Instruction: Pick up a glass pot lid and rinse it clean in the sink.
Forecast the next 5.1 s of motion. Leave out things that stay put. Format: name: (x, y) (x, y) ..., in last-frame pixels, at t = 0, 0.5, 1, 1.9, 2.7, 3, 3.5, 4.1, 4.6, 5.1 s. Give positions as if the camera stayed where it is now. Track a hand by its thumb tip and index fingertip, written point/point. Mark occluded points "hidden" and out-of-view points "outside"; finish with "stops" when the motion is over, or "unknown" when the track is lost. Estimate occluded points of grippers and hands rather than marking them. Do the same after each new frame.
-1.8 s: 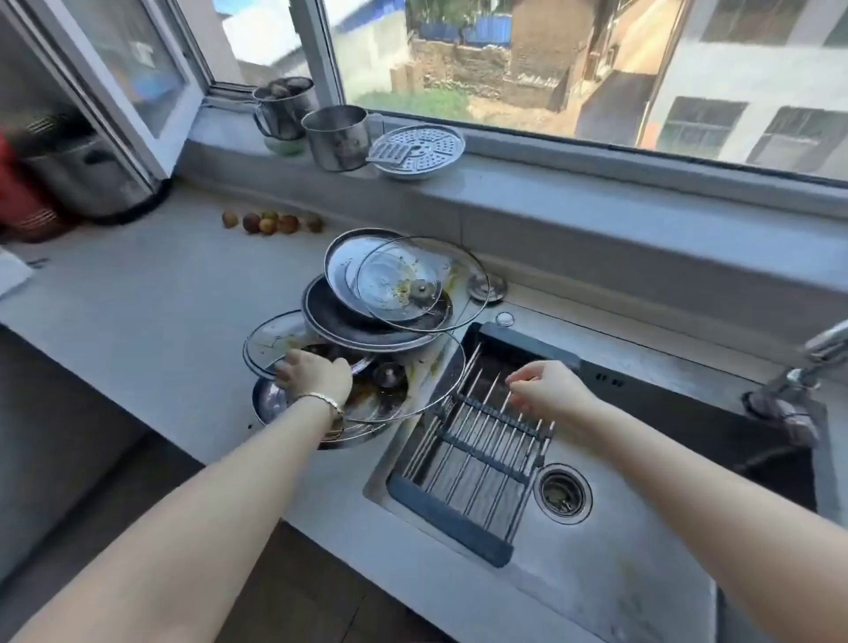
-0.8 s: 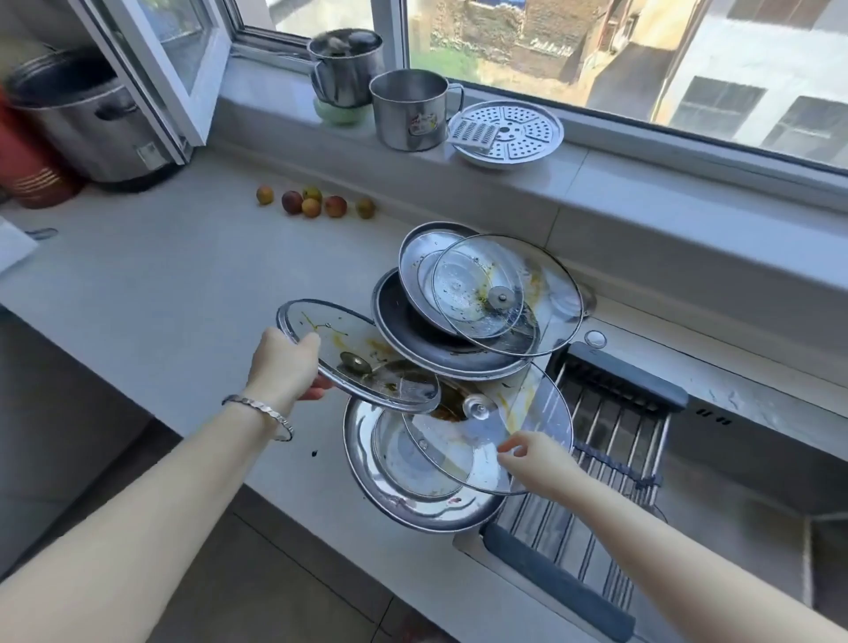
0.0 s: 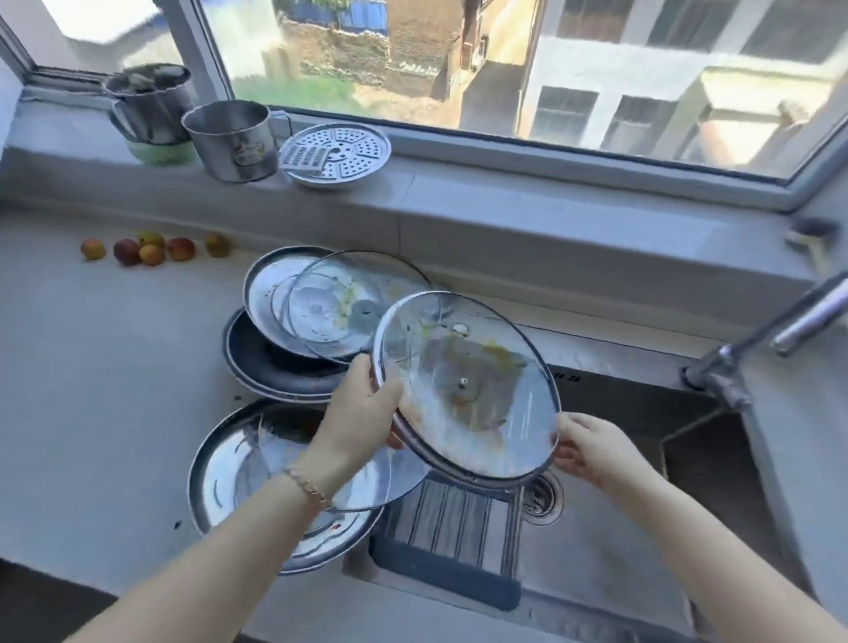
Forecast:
glass pot lid with black knob: (465, 387) (626, 453) (679, 454) (692, 426) (723, 449) (742, 465) (705, 444) (713, 425) (735, 424) (708, 396)
chrome faucet handle: (730, 390) (730, 390) (739, 391) (748, 394) (771, 393) stops
left hand: (398, 376)/(398, 380) (550, 413)/(548, 435) (605, 398)/(609, 428) (616, 370)/(624, 397) (631, 391)/(636, 415) (640, 403)/(650, 427) (630, 394)/(634, 414) (647, 391)/(646, 405) (644, 391)/(659, 407) (632, 367)/(638, 386)
right hand: (550, 417)/(538, 431) (731, 470)/(717, 493) (729, 392)/(714, 407) (741, 404)/(725, 426) (676, 456)/(643, 397) (667, 440)/(642, 386) (671, 414)/(694, 377) (690, 401)/(719, 390) (659, 383)/(648, 342) (656, 458)/(631, 397)

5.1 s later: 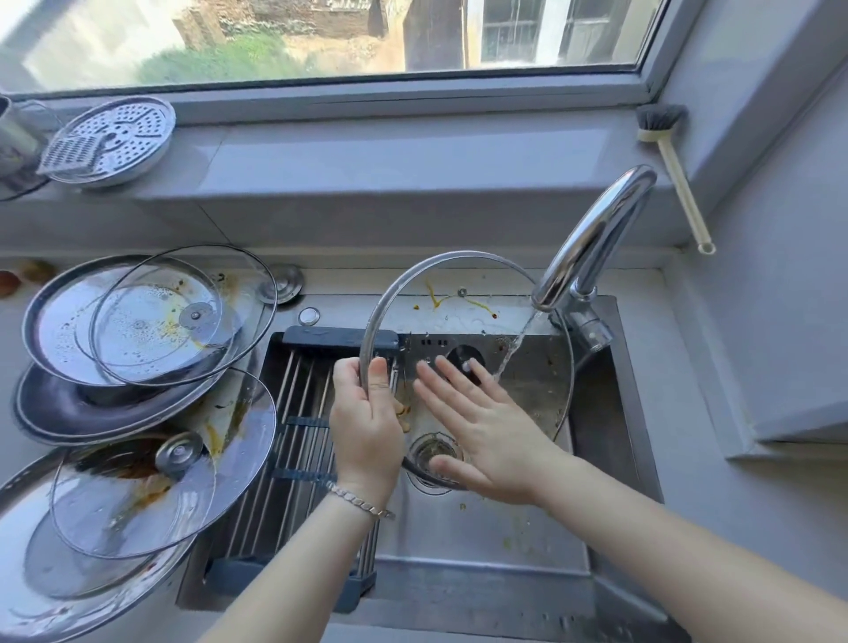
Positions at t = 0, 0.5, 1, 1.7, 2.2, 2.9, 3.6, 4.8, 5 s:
glass pot lid with black knob: (466, 369) (431, 344) (448, 371) (463, 424) (443, 397) (403, 425) (466, 441) (499, 430) (499, 427)
left hand: (373, 353)/(383, 374) (342, 342)/(342, 356) (375, 318)/(370, 338) (419, 445)/(429, 486) (361, 406)/(386, 436) (349, 445)/(349, 429) (395, 456)/(404, 437) (428, 365)/(460, 399) (432, 373)/(474, 406)
right hand: (422, 448)/(410, 379) (440, 494)/(432, 450) (504, 458)/(489, 458) (454, 503)/(445, 493) (470, 500)/(458, 492) (447, 500)/(444, 450) (401, 445)/(371, 417) (438, 391)/(443, 335) (466, 335)/(498, 318)

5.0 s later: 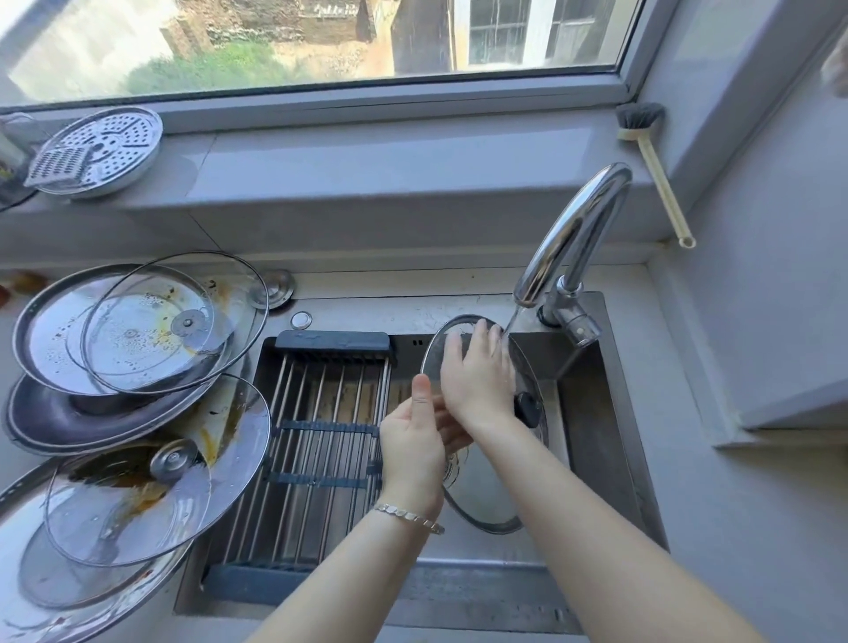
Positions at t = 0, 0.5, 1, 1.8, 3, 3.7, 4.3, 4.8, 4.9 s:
glass pot lid with black knob: (488, 422) (473, 421) (476, 398) (426, 378) (458, 440) (456, 432) (451, 412) (478, 394) (492, 397)
left hand: (421, 371)/(463, 402) (415, 368)/(448, 409) (406, 354)/(448, 387) (331, 371)/(382, 378) (353, 395)/(389, 427) (365, 382)/(399, 414) (362, 348)/(390, 380) (376, 352)/(416, 380) (386, 364)/(424, 382)
right hand: (454, 333)/(485, 316) (420, 346)/(456, 320) (436, 323)/(452, 296) (457, 378)/(497, 357) (450, 364)/(431, 329) (498, 349)/(491, 352) (472, 389)/(455, 373) (574, 354)/(561, 357) (584, 354)/(564, 368)

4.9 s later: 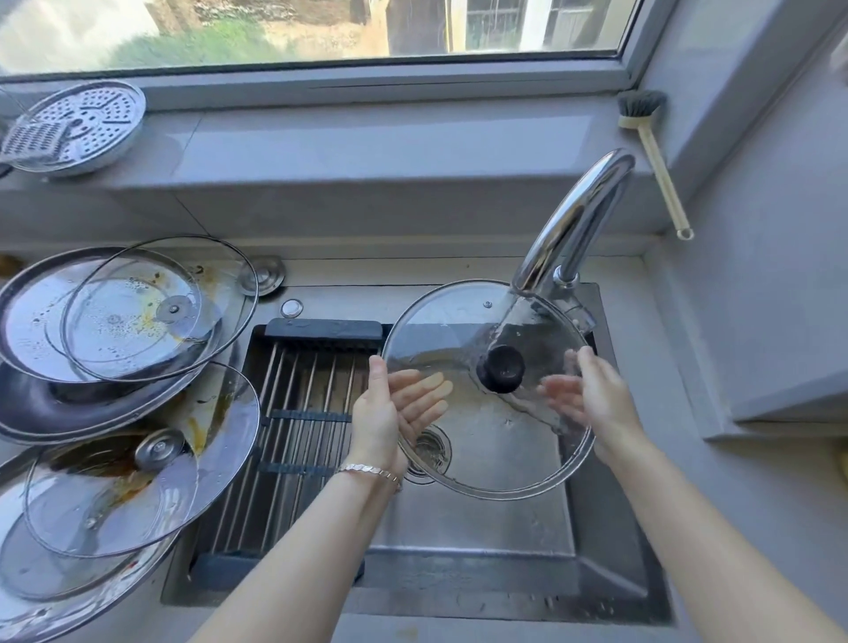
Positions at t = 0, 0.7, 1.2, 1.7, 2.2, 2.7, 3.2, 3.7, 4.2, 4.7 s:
glass pot lid with black knob: (486, 388) (431, 425) (468, 446) (515, 421) (425, 433) (426, 425) (476, 432) (487, 460) (369, 427) (324, 415)
left hand: (379, 353)/(418, 372) (335, 381)/(356, 417) (437, 396)/(452, 387) (412, 411)/(450, 430) (387, 408)/(387, 412) (383, 418)/(379, 412) (424, 414)/(429, 419) (342, 496)/(351, 487) (257, 466)/(269, 467) (207, 458)/(221, 458)
right hand: (580, 346)/(560, 359) (514, 410)/(482, 425) (541, 416)/(512, 444) (546, 315)/(550, 359) (547, 355)/(553, 344) (495, 375)/(518, 336) (489, 429)/(488, 427) (548, 426)/(552, 425) (413, 404)/(414, 400) (352, 395)/(360, 398)

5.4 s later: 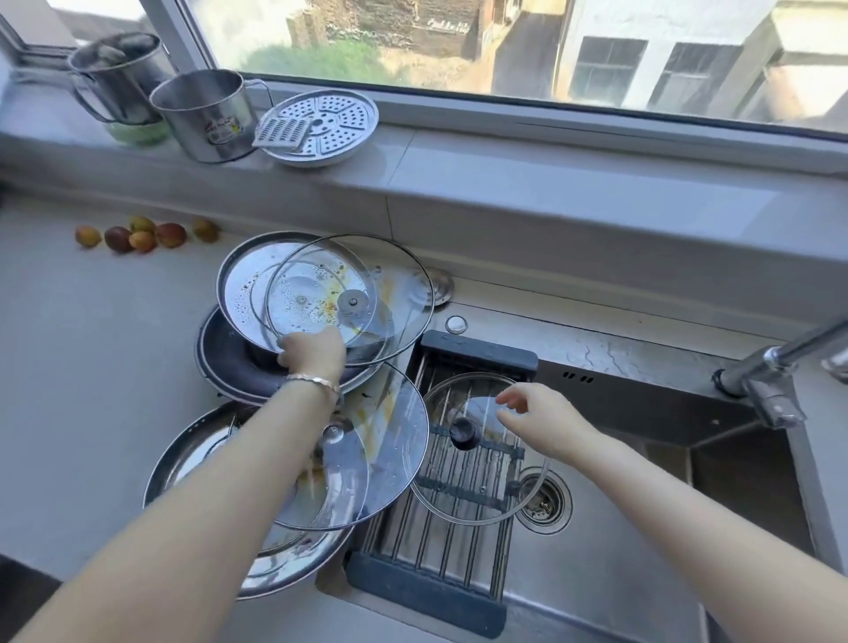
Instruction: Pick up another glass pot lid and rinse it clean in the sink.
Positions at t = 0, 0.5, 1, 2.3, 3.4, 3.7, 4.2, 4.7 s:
large glass pot lid with metal knob: (350, 301) (349, 300) (346, 294) (621, 482) (636, 461) (637, 463) (672, 487) (643, 458)
chrome faucet handle: (778, 406) (778, 406) (778, 406) (778, 406) (797, 411) (814, 402) outside outside
left hand: (331, 334)/(297, 336) (329, 346)/(331, 350) (328, 340)/(329, 334) (553, 428)/(584, 476) (565, 392)/(594, 439) (570, 389)/(591, 439) (590, 406)/(619, 458) (574, 406)/(605, 454)
right hand: (499, 404)/(494, 396) (506, 416)/(493, 413) (512, 437)/(501, 434) (833, 491)/(772, 515) (784, 425)/(770, 432) (768, 398)/(800, 392) (684, 515)/(662, 430) (717, 523)/(727, 443)

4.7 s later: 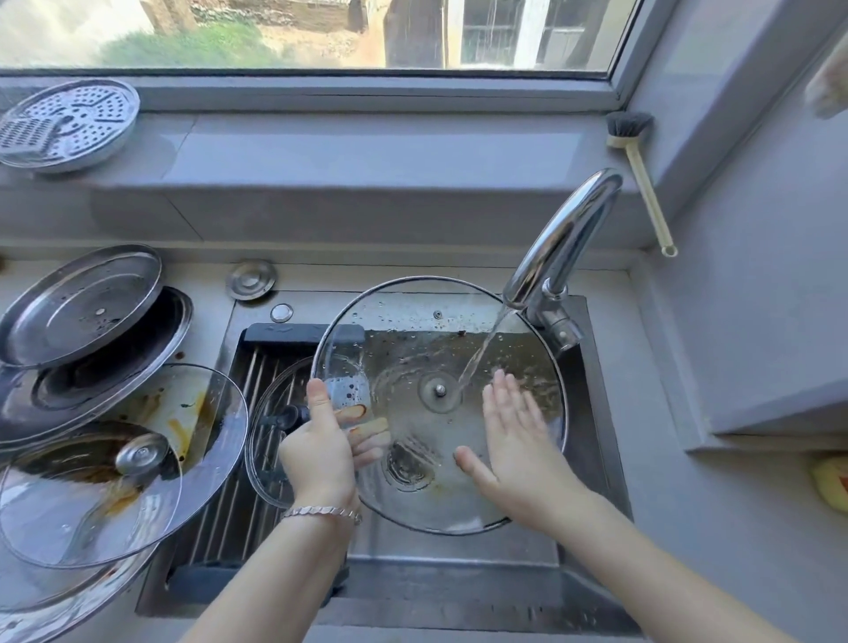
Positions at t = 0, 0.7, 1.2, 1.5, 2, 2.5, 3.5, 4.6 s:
large glass pot lid with metal knob: (440, 404) (432, 413) (483, 454) (485, 462) (507, 467) (492, 444) (393, 391) (448, 418)
left hand: (316, 375)/(366, 413) (305, 394)/(357, 428) (349, 410)/(396, 450) (349, 417)/(397, 459) (370, 407)/(417, 456) (357, 389)/(401, 435) (303, 324)/(335, 379) (341, 364)/(383, 409)
right hand: (447, 453)/(480, 376) (465, 477)/(465, 403) (437, 392)/(462, 341) (442, 397)/(469, 346) (379, 403)/(407, 338) (371, 446)/(366, 377) (477, 466)/(475, 420) (413, 514)/(394, 441)

